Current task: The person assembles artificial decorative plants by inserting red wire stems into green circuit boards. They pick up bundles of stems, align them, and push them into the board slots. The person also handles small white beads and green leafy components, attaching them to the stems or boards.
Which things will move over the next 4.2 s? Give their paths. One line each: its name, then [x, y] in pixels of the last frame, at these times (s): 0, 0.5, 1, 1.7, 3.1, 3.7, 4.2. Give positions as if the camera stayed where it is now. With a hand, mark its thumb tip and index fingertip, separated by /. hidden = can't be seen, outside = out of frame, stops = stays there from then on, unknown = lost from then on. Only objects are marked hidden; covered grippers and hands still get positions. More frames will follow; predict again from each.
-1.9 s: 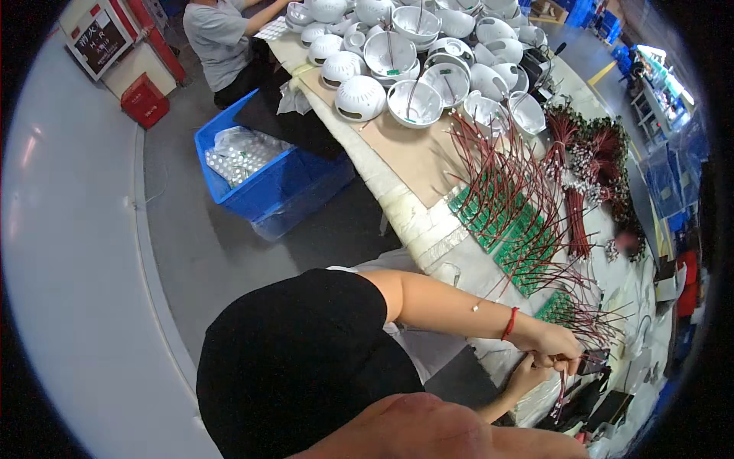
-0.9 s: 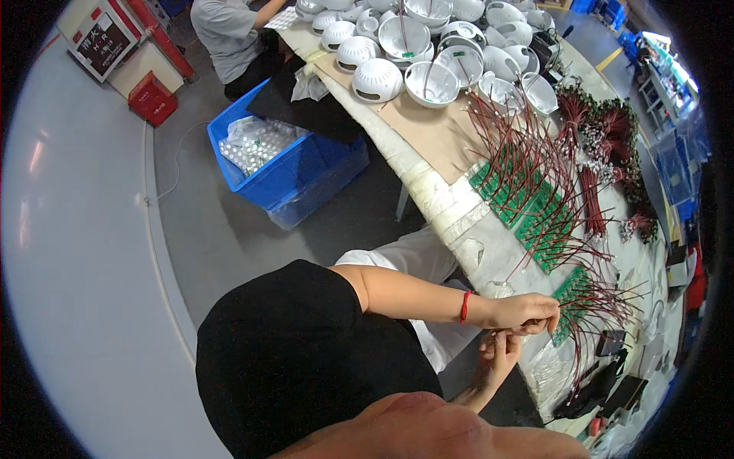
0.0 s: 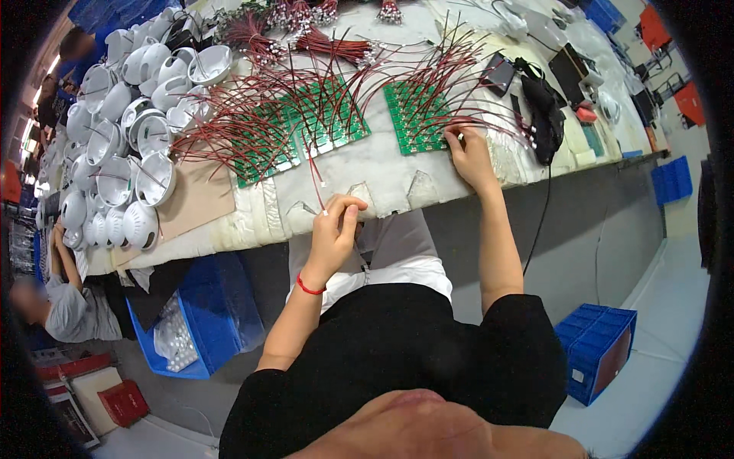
bundle of red wires: hidden hidden hidden hidden hidden [378, 3] [289, 87]
left hand: [356, 205]/[362, 207] [362, 209]/[365, 210] [362, 213]/[366, 212] [273, 197]/[274, 193] [275, 203]/[275, 199] [276, 203]/[276, 199] [274, 209]/[275, 201]
right hand: [449, 135]/[449, 132] [450, 137]/[449, 134] [448, 137]/[447, 131] [381, 7]/[389, 11] [387, 62]/[398, 48] [399, 13]/[390, 15] [320, 106]/[289, 72]

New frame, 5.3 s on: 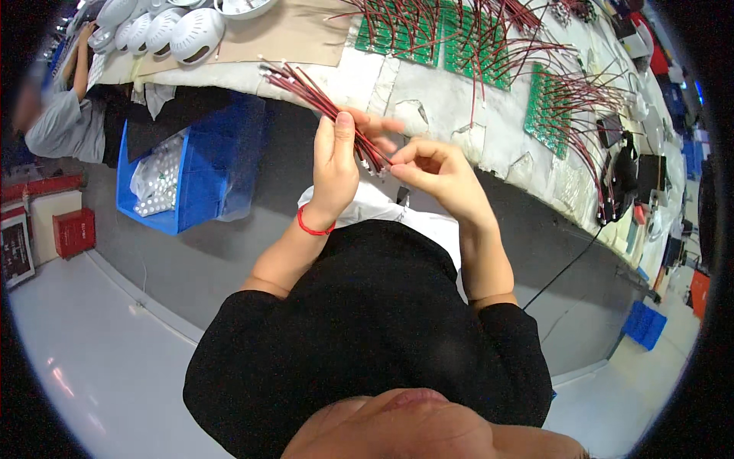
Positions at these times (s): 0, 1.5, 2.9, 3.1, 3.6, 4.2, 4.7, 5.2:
bundle of red wires: [327, 110] [370, 108] [335, 118] [332, 119] [358, 118] [324, 98] [345, 108] [347, 113]
red wire with white connectors: hidden hidden hidden hidden hidden [349, 142] [357, 133] [569, 157]
left hand: [342, 112]/[366, 120] [367, 114]/[388, 135] [345, 123]/[366, 129] [340, 126]/[363, 132] [365, 130]/[380, 138] [335, 109]/[355, 118] [363, 126]/[370, 133] [349, 121]/[369, 139]
right hand: [393, 167]/[391, 168] [569, 154]/[569, 153] [379, 183]/[381, 174] [372, 177]/[378, 173] [382, 184]/[387, 183] [390, 168]/[378, 184] [371, 190]/[377, 191] [535, 144]/[533, 140]

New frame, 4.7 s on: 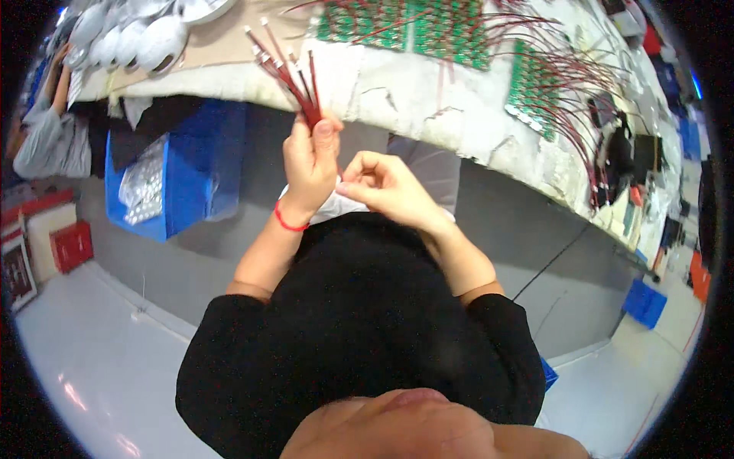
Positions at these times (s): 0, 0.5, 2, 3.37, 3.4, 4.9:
bundle of red wires: [306, 103] [308, 109] [333, 115] stops
red wire with white connectors: [321, 129] [555, 140] [566, 146] hidden hidden hidden
left hand: [324, 121]/[335, 126] [310, 117]/[333, 133] [333, 116]/[350, 123] [345, 122]/[360, 117] [340, 119]/[356, 115] [332, 112]/[352, 118]
right hand: [339, 187]/[348, 187] [516, 126]/[514, 123] [521, 120]/[522, 118] [482, 156]/[481, 149] [507, 148]/[506, 139] [542, 131]/[540, 133]

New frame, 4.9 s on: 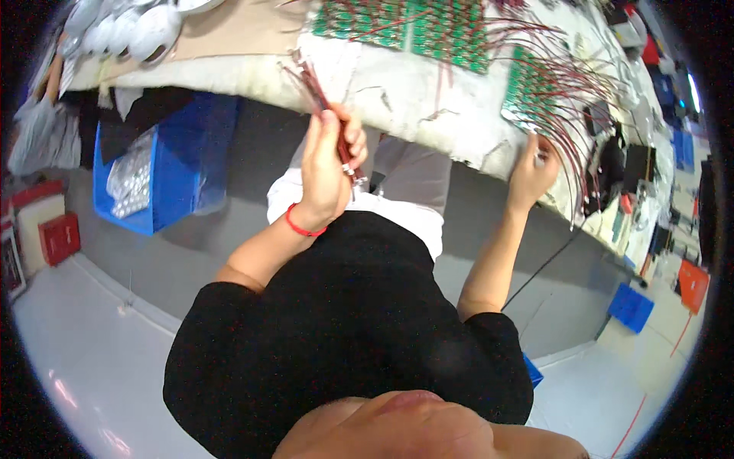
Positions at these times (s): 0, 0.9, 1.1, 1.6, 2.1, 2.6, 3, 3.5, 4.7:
bundle of red wires: [326, 115] [336, 109] [356, 114] [317, 106] [332, 118] [344, 118] [345, 110] [328, 106] [319, 113]
red wire with white connectors: hidden [338, 119] [358, 117] [563, 182] [567, 174] [559, 179] [554, 179] [560, 181] hidden
left hand: [325, 110]/[345, 117] [346, 122]/[358, 134] [370, 128]/[371, 132] [313, 109]/[334, 132] [331, 121]/[346, 139] [349, 122]/[367, 129] [351, 115]/[369, 122] [332, 103]/[350, 105] [320, 106]/[339, 108]
right hand: [536, 136]/[534, 138] [374, 158]/[370, 168] [368, 168]/[371, 169] [518, 168]/[519, 166] [540, 140]/[542, 138] stops

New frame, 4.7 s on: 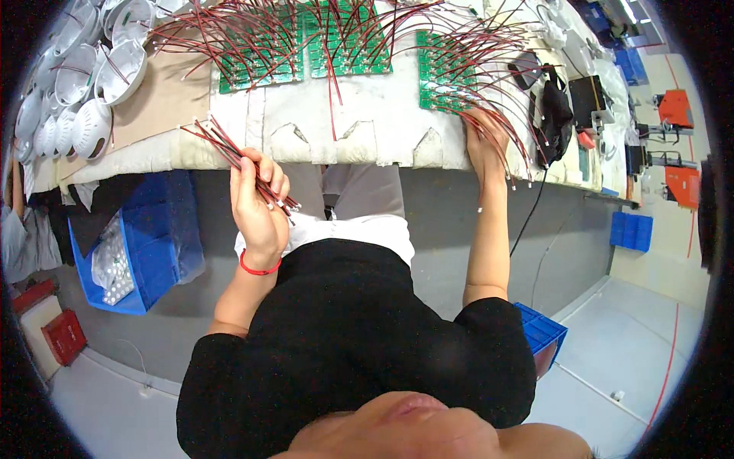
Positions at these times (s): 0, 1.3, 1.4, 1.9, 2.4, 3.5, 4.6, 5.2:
bundle of red wires: [243, 165] [263, 158] [264, 158] [277, 156] [260, 149] [248, 156] [251, 151] [269, 154]
red wire with white connectors: hidden [271, 162] [279, 164] [282, 159] [366, 105] [423, 98] [505, 124] [509, 118]
left hand: [242, 158]/[258, 155] [274, 168]/[288, 168] [272, 166]/[290, 168] [289, 165]/[293, 162] [271, 161]/[284, 158] [258, 162]/[273, 159] [260, 160]/[278, 158] [280, 160]/[294, 160]
right hand: [468, 118]/[468, 111] [302, 201]/[306, 199] [311, 190]/[315, 193] [311, 179]/[313, 175] [362, 139]/[364, 140] [395, 126]/[396, 132] [479, 121]/[482, 116] [497, 111]/[502, 99]

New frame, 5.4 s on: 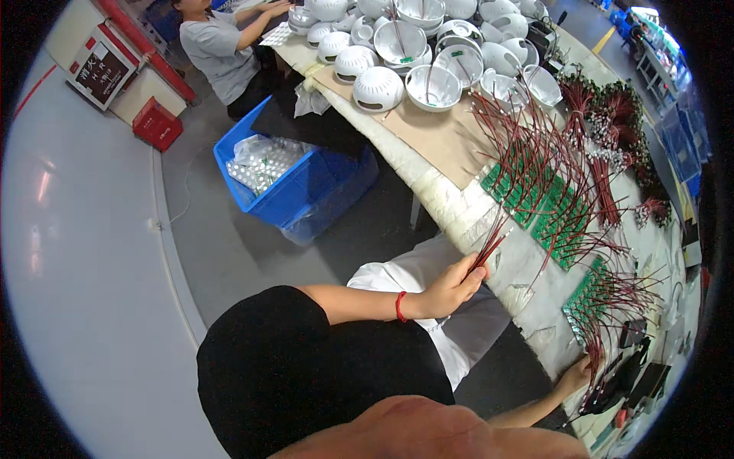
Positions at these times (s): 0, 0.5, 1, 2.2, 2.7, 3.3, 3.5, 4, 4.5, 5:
bundle of red wires: [481, 259] [494, 271] [485, 265] [485, 264] [483, 260] [482, 255] [482, 257] [479, 252] [483, 257] [484, 263]
left hand: [484, 270]/[485, 276] [494, 284]/[494, 293] [484, 277]/[487, 285] [485, 275]/[487, 283] [482, 271]/[484, 281] [481, 268]/[484, 275] [482, 269]/[483, 278] [481, 265]/[485, 274] [482, 272]/[484, 279] [483, 275]/[485, 282]
right hand: [592, 354]/[600, 349] [582, 373]/[585, 368] [584, 360]/[588, 354] [586, 357]/[589, 355] [585, 361]/[592, 351] [591, 349]/[596, 344] [591, 350]/[596, 344] [585, 345]/[592, 340] [589, 348]/[593, 342] [584, 358]/[594, 347]

